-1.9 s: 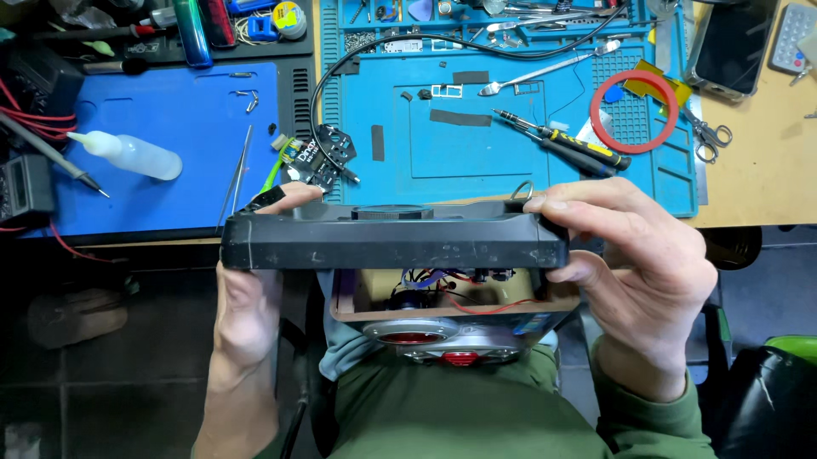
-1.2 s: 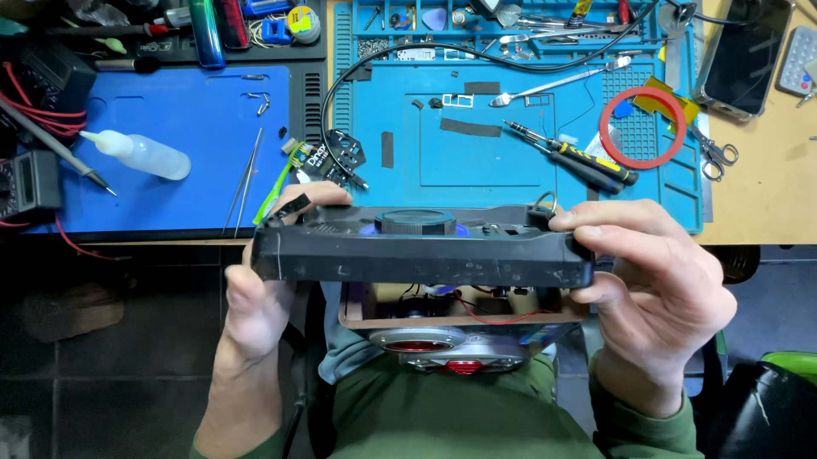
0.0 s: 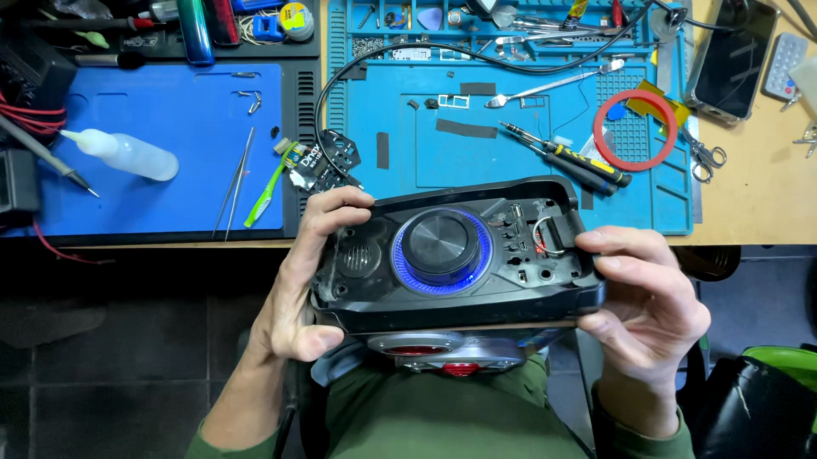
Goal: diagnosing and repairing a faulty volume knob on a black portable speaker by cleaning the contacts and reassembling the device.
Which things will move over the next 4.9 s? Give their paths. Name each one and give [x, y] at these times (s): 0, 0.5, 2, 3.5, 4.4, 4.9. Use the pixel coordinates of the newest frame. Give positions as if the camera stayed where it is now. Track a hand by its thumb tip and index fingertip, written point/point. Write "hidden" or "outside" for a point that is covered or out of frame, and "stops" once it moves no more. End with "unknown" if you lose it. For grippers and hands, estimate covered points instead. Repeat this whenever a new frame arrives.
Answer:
black portable speaker with blue-lit knob: [453, 259] [458, 270] [468, 266] [512, 359] stops
left hand: [334, 338]/[369, 218] [343, 346]/[376, 227] [360, 354]/[388, 230] outside/[394, 303] outside/[372, 361] [341, 438]/[335, 426]
right hand: [590, 320]/[608, 263] [579, 336]/[600, 285] [611, 276]/[605, 251] outside/[622, 292] [671, 438]/[634, 309] [670, 433]/[631, 312]

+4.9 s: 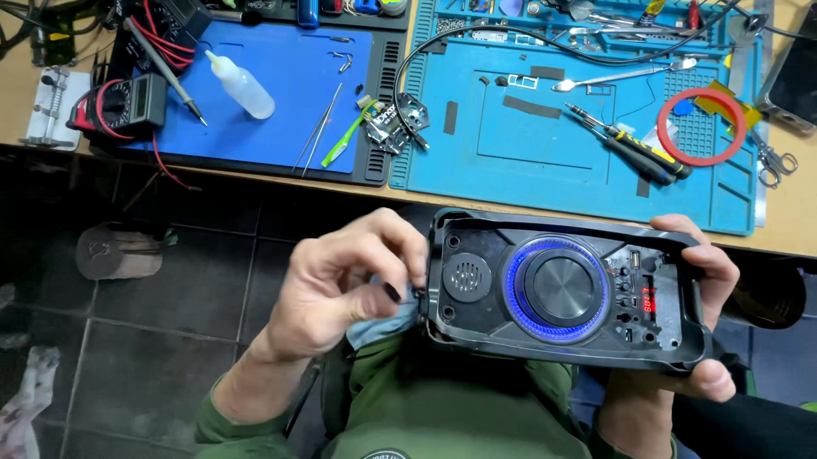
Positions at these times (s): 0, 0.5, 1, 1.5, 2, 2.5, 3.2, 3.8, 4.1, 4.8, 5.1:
black portable speaker with blue-lit knob: [564, 292] [560, 307] [574, 271] [586, 276] [614, 286] [619, 293] [610, 296] [597, 299] [595, 299] [605, 296] [605, 303]
small piece of black tape: [391, 292] [461, 136] [503, 142] [509, 135] stops
left hand: [410, 300]/[404, 294] [450, 135]/[452, 143] [503, 135]/[490, 128] [502, 281]/[511, 232] [616, 359]/[602, 291] [645, 360]/[621, 295] [636, 366]/[615, 294] [635, 355]/[604, 297] [633, 354]/[603, 294] [627, 360]/[610, 293] [611, 359]/[614, 298]
right hand: [716, 361]/[685, 260] [713, 366]/[686, 269] [726, 314]/[692, 232] [735, 340]/[714, 251] [743, 345]/[660, 306] [743, 364]/[640, 313] [735, 363]/[631, 309] [708, 374]/[610, 318] [707, 376]/[609, 317] [723, 373]/[687, 278] [728, 381]/[685, 281]

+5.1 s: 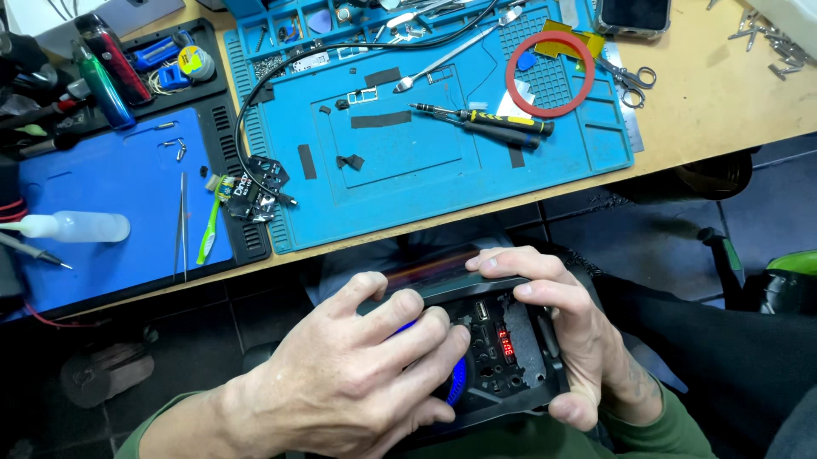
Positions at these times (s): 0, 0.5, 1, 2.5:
black portable speaker with blue-lit knob: [447, 351] [438, 357] [430, 355] [436, 358]
left hand: [464, 411]/[462, 335] [445, 443]/[437, 344] [445, 454]/[442, 342] [471, 410]/[438, 378]
right hand: [567, 404]/[519, 295] [570, 410]/[521, 280] [575, 408]/[512, 242] [585, 414]/[510, 245]

